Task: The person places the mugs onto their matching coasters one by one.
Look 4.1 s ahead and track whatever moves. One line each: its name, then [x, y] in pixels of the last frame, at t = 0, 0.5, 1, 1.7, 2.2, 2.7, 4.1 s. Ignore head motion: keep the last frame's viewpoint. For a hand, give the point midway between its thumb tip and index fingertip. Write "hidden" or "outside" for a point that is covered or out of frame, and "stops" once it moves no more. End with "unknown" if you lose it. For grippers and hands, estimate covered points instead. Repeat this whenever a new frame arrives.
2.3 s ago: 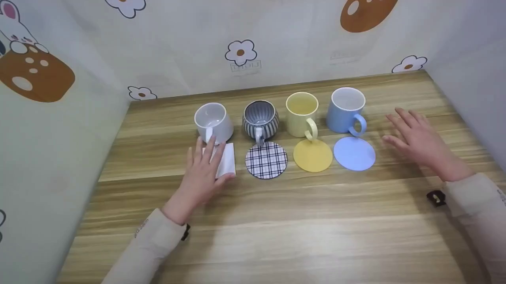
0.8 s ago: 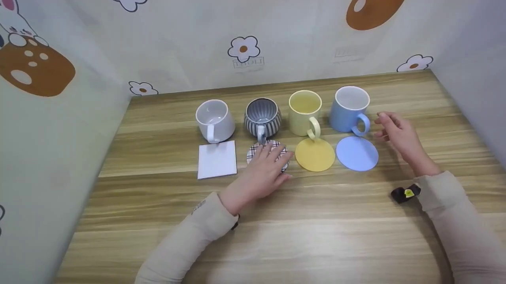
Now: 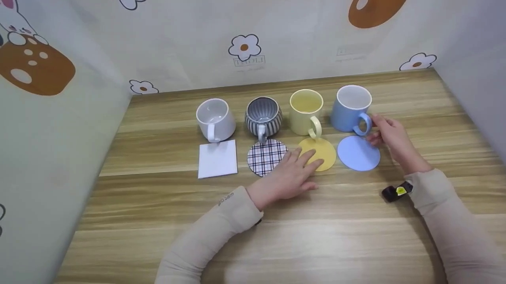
left hand: [318, 175] [331, 178] [336, 177] [344, 177] stops
right hand: [367, 121] [363, 123] [359, 123] [357, 124] [357, 124] [362, 125] [373, 125]

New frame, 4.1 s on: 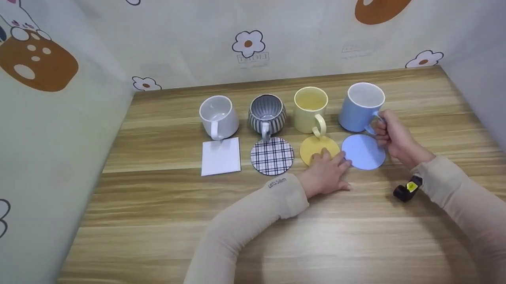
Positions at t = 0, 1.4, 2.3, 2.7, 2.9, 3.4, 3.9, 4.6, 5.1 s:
blue mug: [362, 107] [374, 126] [372, 137] stops
left hand: [349, 176] [349, 176] [349, 176] [349, 176] [350, 176] [349, 177] [349, 177] [349, 176] [335, 175]
right hand: [379, 123] [398, 144] [397, 156] [396, 157] [396, 157] [397, 159] [396, 160] [389, 159] [389, 154]

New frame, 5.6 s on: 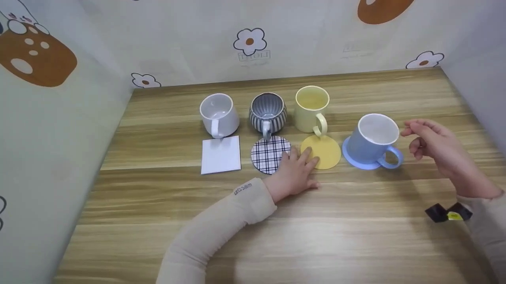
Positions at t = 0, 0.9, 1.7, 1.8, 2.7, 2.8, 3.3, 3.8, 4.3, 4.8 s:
yellow mug: [311, 110] [311, 110] [311, 110] [311, 110] [311, 109] [311, 109] [314, 108] [316, 107] [318, 111] [319, 117]
right hand: [402, 128] [332, 129] [311, 123] [311, 124] [317, 126] [317, 126] [321, 124] [325, 124] [328, 130] [330, 136]

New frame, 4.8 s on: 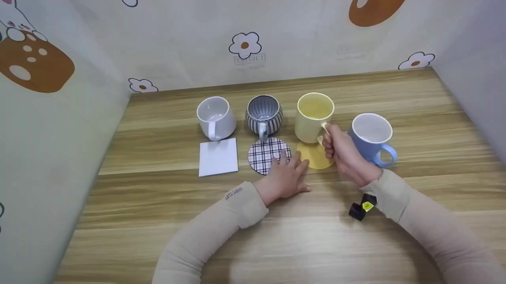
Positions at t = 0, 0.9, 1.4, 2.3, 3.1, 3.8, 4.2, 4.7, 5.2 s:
yellow mug: [314, 118] [318, 128] [321, 133] [321, 138] stops
left hand: [308, 176] [305, 176] [304, 176] [304, 175] [304, 175] [304, 173] [294, 168] [267, 163] [252, 137]
right hand: [325, 136] [332, 147] [335, 152] [336, 159] [335, 160] [328, 158] [337, 141] [315, 139] [280, 170]

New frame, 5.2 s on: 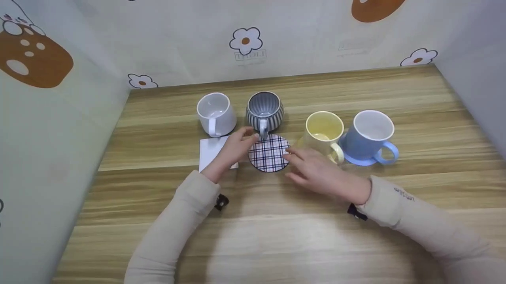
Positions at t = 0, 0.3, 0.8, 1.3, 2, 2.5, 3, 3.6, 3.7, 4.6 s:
gray striped mug: [265, 112] [265, 112] [265, 112] [265, 112] [265, 111] [264, 112] [260, 113] [257, 117] [259, 118] [263, 129]
left hand: [253, 133] [258, 132] [262, 130] [266, 129] [265, 129] [262, 129] [256, 133] [253, 138] [254, 140] [257, 151]
right hand: [281, 167] [276, 176] stops

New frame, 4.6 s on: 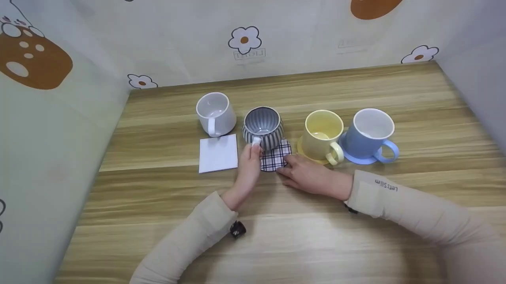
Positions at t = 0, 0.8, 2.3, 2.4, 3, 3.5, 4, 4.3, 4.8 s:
gray striped mug: [263, 129] [264, 133] [266, 138] [266, 139] [268, 143] stops
left hand: [256, 150] [257, 154] [260, 162] [261, 163] [265, 170] [265, 169] [257, 166] [225, 152] [204, 136]
right hand: [277, 179] [281, 180] [281, 180] [281, 180] [280, 180] [281, 180] [282, 180] [280, 186] [260, 208]

